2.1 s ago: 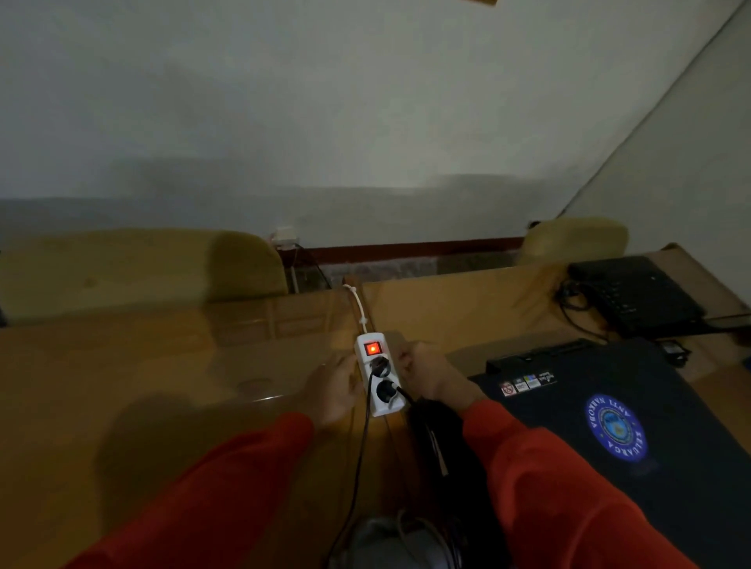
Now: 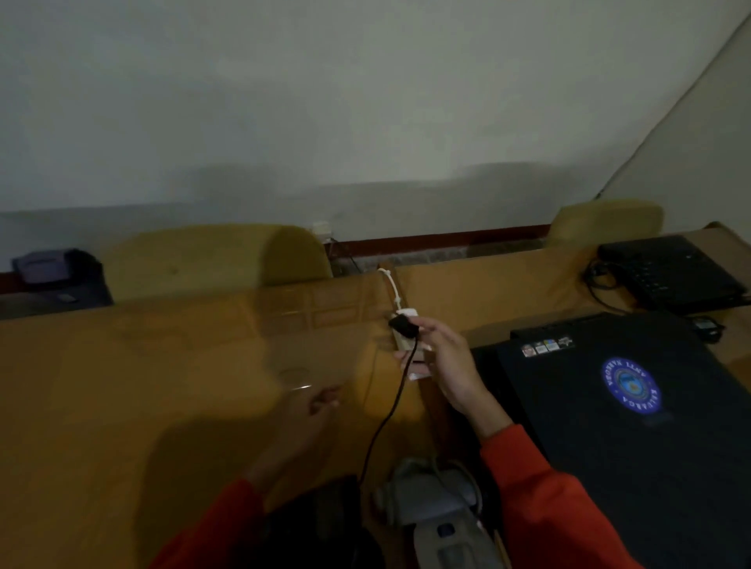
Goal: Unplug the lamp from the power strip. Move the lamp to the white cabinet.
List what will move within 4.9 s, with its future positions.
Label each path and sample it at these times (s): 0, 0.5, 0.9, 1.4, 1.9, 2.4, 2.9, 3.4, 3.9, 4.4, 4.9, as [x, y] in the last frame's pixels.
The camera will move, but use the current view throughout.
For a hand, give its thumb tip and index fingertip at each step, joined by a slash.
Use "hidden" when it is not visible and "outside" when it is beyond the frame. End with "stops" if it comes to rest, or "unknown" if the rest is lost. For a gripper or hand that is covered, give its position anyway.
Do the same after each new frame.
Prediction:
black desk lamp: [323, 542] [323, 542] [323, 542] [323, 542] [296, 531] [285, 533] [240, 563] outside hidden hidden hidden
black lamp plug with cord: [404, 326] [433, 397] [411, 434] [385, 497] outside outside outside outside hidden hidden hidden
right hand: [422, 333]/[406, 322] [445, 403]/[454, 405] [421, 445]/[415, 423] [398, 499]/[385, 488] outside outside outside/[430, 560] outside unknown

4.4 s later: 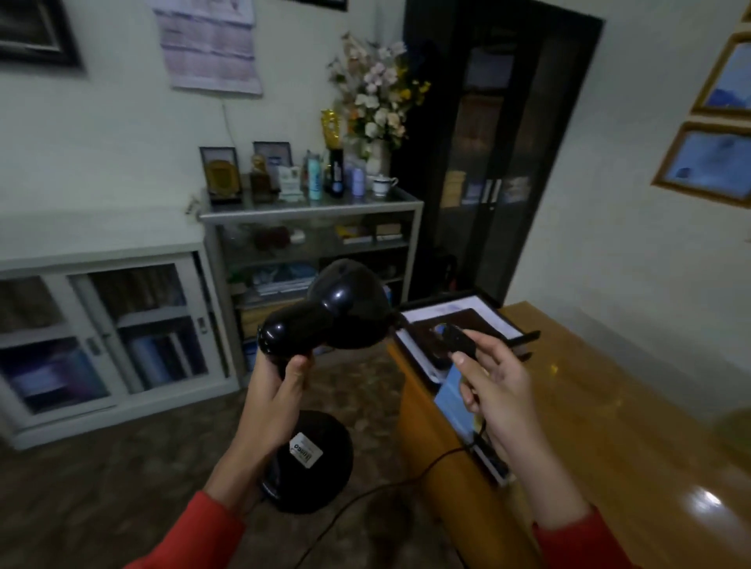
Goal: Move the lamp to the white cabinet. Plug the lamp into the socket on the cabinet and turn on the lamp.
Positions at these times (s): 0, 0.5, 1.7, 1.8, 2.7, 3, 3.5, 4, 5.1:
black desk lamp: [303, 346] [175, 236] [64, 154] [68, 151] [111, 164] [113, 165] [121, 178] stops
black lamp plug with cord: [458, 341] [282, 216] [135, 147] [138, 142] [159, 150] [161, 159] [166, 170] [180, 194] [184, 206]
left hand: [306, 350]/[301, 328] [168, 227]/[181, 233] [62, 148]/[71, 154] [65, 145]/[75, 151] [111, 165]/[118, 170] [114, 167]/[122, 172] [118, 206]/[115, 197] [141, 221]/[145, 216] [175, 230]/[179, 227]
right hand: [454, 354]/[460, 333] [288, 228]/[289, 211] [143, 155]/[142, 145] [146, 151]/[145, 141] [163, 156]/[165, 150] [165, 165]/[168, 160] [171, 178]/[170, 169] [185, 201]/[183, 195] [186, 208]/[193, 208]

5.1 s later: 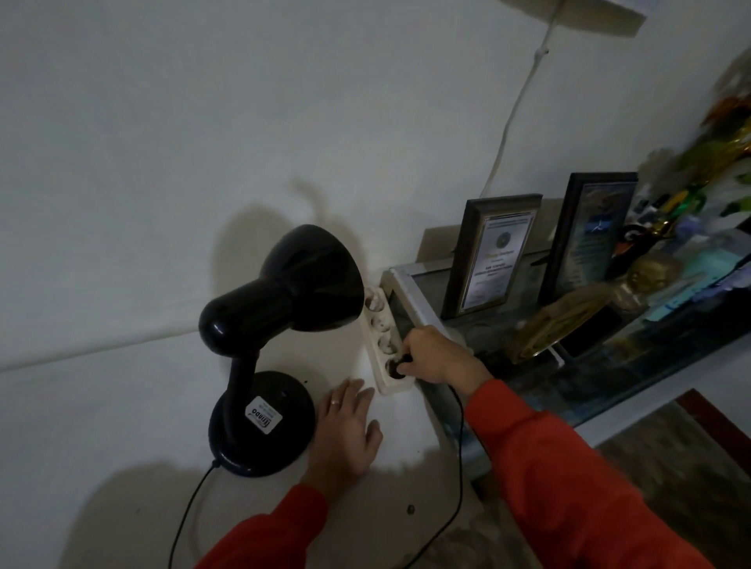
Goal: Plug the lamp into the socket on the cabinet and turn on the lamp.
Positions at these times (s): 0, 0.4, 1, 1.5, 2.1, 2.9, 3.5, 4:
black desk lamp: [253, 343] [253, 343] [253, 343] [256, 336] [291, 357] [317, 370] [296, 388] [291, 388]
left hand: [373, 430]/[367, 400] [373, 426]/[368, 396] [322, 478]/[341, 465] [257, 441]/[229, 404] [260, 452]/[265, 403] [270, 464]/[278, 415] [253, 422]/[282, 327] [254, 378]/[288, 335]
right hand: [397, 367]/[408, 358] [393, 372]/[402, 363] [328, 402]/[337, 370] [254, 471]/[299, 389] [251, 481]/[320, 423] [274, 499]/[319, 447] [272, 496]/[311, 446] [272, 496]/[309, 449]

